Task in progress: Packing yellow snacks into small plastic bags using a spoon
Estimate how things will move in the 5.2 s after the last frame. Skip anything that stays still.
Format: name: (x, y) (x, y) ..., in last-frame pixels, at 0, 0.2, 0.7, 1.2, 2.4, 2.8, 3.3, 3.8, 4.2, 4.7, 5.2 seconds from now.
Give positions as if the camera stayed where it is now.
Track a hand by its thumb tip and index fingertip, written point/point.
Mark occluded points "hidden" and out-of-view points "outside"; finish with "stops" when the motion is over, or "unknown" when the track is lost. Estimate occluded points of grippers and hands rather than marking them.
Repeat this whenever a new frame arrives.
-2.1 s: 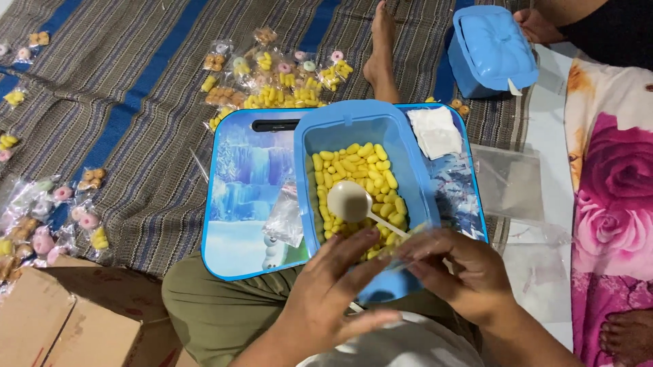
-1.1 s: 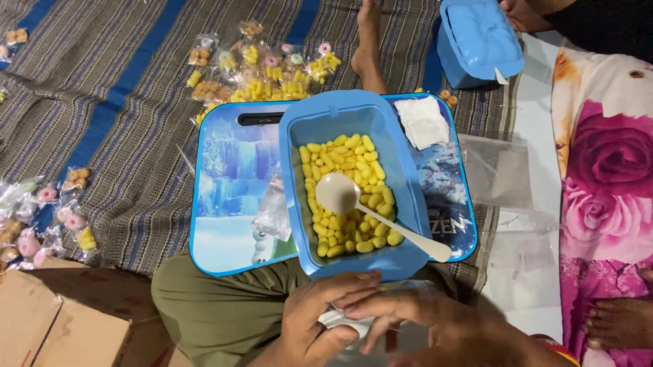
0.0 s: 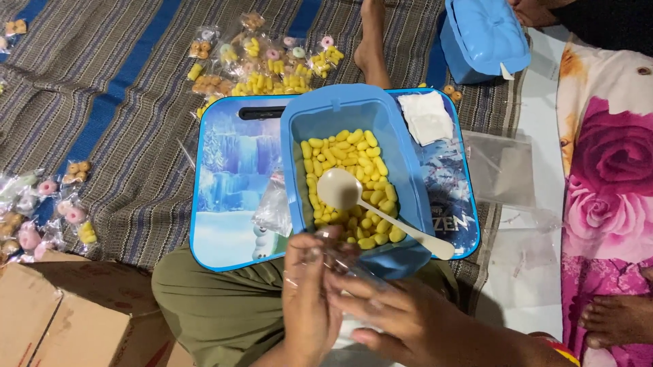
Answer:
white plastic spoon: (381, 213) (381, 213) (376, 198) (428, 197) (430, 180) (405, 197) (405, 217) (412, 208) (421, 208) (415, 208) (412, 202)
small clear plastic bag: (332, 265) (296, 255) (291, 247) (293, 246) (293, 244) (292, 244) (293, 243) (294, 242) (277, 220) (281, 216) (292, 216)
left hand: (317, 253)/(316, 245) (263, 241)/(264, 233) (261, 234)/(264, 228) (264, 233)/(266, 226) (264, 232)/(264, 227) (262, 232)/(263, 227) (262, 231)/(263, 227) (262, 232)/(264, 227) (254, 217)/(253, 211) (264, 211)/(258, 203) (277, 220)/(276, 203)
right hand: (361, 337)/(339, 303) (435, 305)/(436, 249) (410, 224)/(405, 207) (489, 135)/(475, 154) (480, 204)/(469, 200) (454, 214)/(440, 213) (464, 207)/(447, 212) (477, 200)/(462, 201) (493, 203)/(475, 199) (492, 197)/(474, 198) (491, 190)/(475, 191)

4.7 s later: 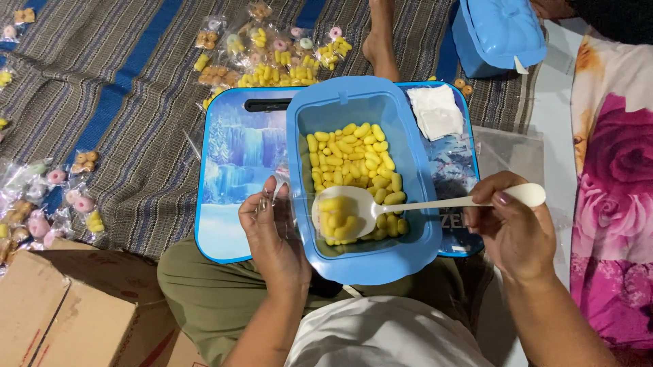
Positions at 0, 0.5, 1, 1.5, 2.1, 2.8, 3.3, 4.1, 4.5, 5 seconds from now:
white plastic spoon: (420, 206) (418, 200) (419, 182) (404, 183) (388, 191) (348, 230) (418, 183) (372, 203) stops
small clear plastic bag: (284, 212) (296, 212) (305, 204) (300, 200) (290, 199) (280, 198) (257, 197) (333, 224) (350, 232) (356, 204)
left hand: (267, 207)/(261, 198) (280, 216)/(279, 199) (299, 216)/(289, 187) (293, 211)/(281, 180) (286, 210)/(266, 177) (271, 208)/(261, 179) (245, 210)/(237, 181) (321, 225)/(344, 202) (334, 226)/(360, 215) (334, 238)/(330, 209)
right hand: (501, 196)/(482, 197) (501, 189)/(483, 190) (505, 167)/(481, 171) (468, 179)/(448, 171) (451, 206)/(432, 204) (409, 311)/(396, 290) (467, 234)/(446, 220) (376, 208)/(360, 190) (367, 219)/(366, 212) (387, 204)/(384, 195)

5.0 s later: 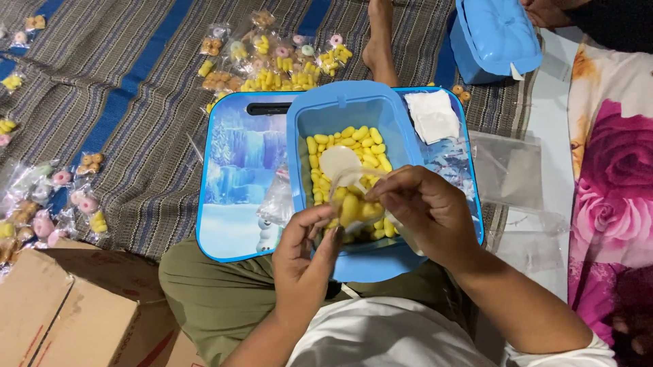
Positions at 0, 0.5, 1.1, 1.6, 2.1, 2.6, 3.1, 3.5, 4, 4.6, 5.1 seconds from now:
small clear plastic bag: (356, 204) (361, 211) (365, 225) (366, 229) (363, 230) (363, 241) (373, 235) (358, 227) (356, 223) (357, 226) (366, 238)
left hand: (335, 237)/(331, 208) (343, 239)/(332, 212) (350, 230)/(346, 216) (344, 232)/(343, 222) (349, 233)/(347, 215) (355, 238)/(352, 212) (356, 241)/(362, 222) (339, 233)/(338, 211) (335, 232)/(331, 208) (335, 234)/(332, 210) (344, 242)/(340, 215)
right hand: (386, 203)/(383, 195) (391, 217)/(389, 207) (385, 238)/(385, 218) (394, 236)/(391, 224) (379, 230)/(379, 220) (362, 223)/(356, 205) (390, 219)/(388, 210) (483, 173)/(484, 169) (475, 198)/(469, 186) (476, 203)/(476, 190) (394, 241)/(397, 224)

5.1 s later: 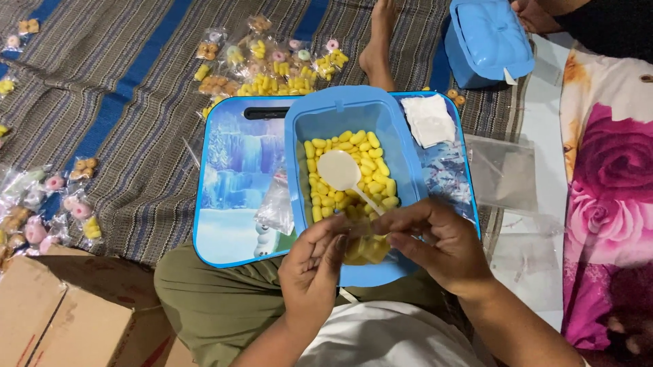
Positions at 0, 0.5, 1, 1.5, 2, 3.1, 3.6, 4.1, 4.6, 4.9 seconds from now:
small clear plastic bag: (365, 241) (370, 241) (374, 267) (386, 302) (392, 310) (388, 290) (381, 297) (251, 80) hidden hidden
left hand: (343, 244)/(340, 218) (351, 246)/(345, 215) (353, 267)/(354, 235) (355, 295)/(366, 283) (358, 301)/(370, 297) (368, 289)/(358, 270) (362, 298)/(356, 271) (234, 86)/(220, 66) (279, 188)/(263, 173) (277, 198)/(266, 193)
right hand: (393, 243)/(396, 227) (399, 244)/(404, 232) (403, 265)/(410, 252) (422, 284)/(401, 268) (424, 300)/(408, 296) (411, 302)/(397, 268) (412, 285)/(398, 282) (498, 241)/(475, 236) (481, 242)/(460, 236) (474, 243)/(455, 238)

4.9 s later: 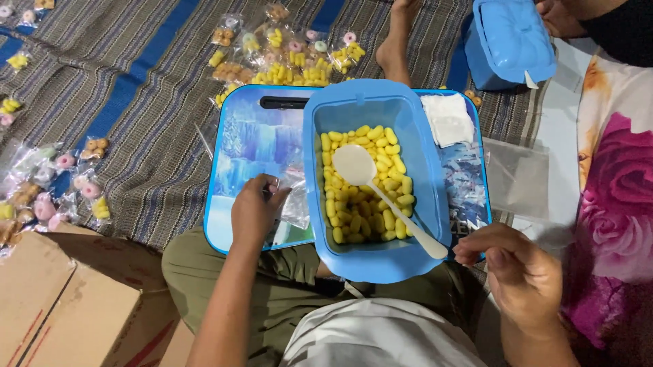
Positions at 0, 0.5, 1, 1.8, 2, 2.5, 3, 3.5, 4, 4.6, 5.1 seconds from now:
small clear plastic bag: hidden hidden hidden (294, 182) (287, 175) (303, 185) (333, 223) (333, 236) (334, 229) (371, 280) (384, 266)
open blue tub of yellow snacks: (375, 180) (375, 180) (375, 180) (375, 180) (375, 180) (380, 196) (361, 193) (356, 188) stops
left hand: (287, 193)/(276, 188) (279, 189)/(270, 181) (281, 194)/(274, 179) (283, 188)/(280, 186) (263, 184)/(260, 185) (284, 221)/(279, 204) (308, 241)/(306, 229) (321, 252)/(317, 243) (330, 239)/(330, 233) (357, 291)/(353, 282) (358, 309)/(360, 260)
right hand: (492, 253)/(472, 246) (483, 254)/(461, 248) (478, 255)/(459, 248) (471, 254)/(452, 247) (463, 250)/(445, 244) (422, 196)/(417, 162) (399, 191)/(396, 155) (353, 232)/(343, 212) (349, 221)/(349, 217) (394, 299)/(377, 283) (409, 278)/(402, 264)

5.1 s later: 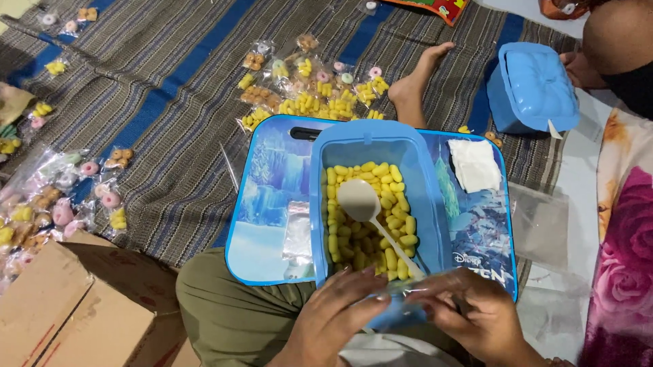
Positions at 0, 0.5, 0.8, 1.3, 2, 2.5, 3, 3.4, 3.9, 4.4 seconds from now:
white plastic spoon: (389, 239) (389, 239) (389, 239) (387, 224) (400, 181) (420, 186) (418, 201) (418, 202) (418, 202) (423, 214)
small clear plastic bag: (406, 299) (407, 300) (347, 271) (311, 259) (326, 261) (327, 255) (328, 255) (315, 247) (303, 241) (302, 239)
left hand: (384, 344)/(386, 292) (382, 330)/(387, 306) (303, 280)/(315, 271) (264, 260)/(279, 251) (287, 259)/(302, 254) (286, 254)/(300, 250) (288, 253)/(300, 249) (278, 250)/(291, 243) (262, 249)/(275, 239) (262, 248)/(274, 239)
right hand: (428, 311)/(423, 296) (422, 328)/(402, 304) (438, 339)/(424, 297) (437, 278)/(432, 250) (439, 194)/(433, 186) (479, 186)/(457, 191) (474, 183)/(452, 195) (477, 182)/(455, 195) (481, 184)/(461, 192) (485, 192)/(466, 205)

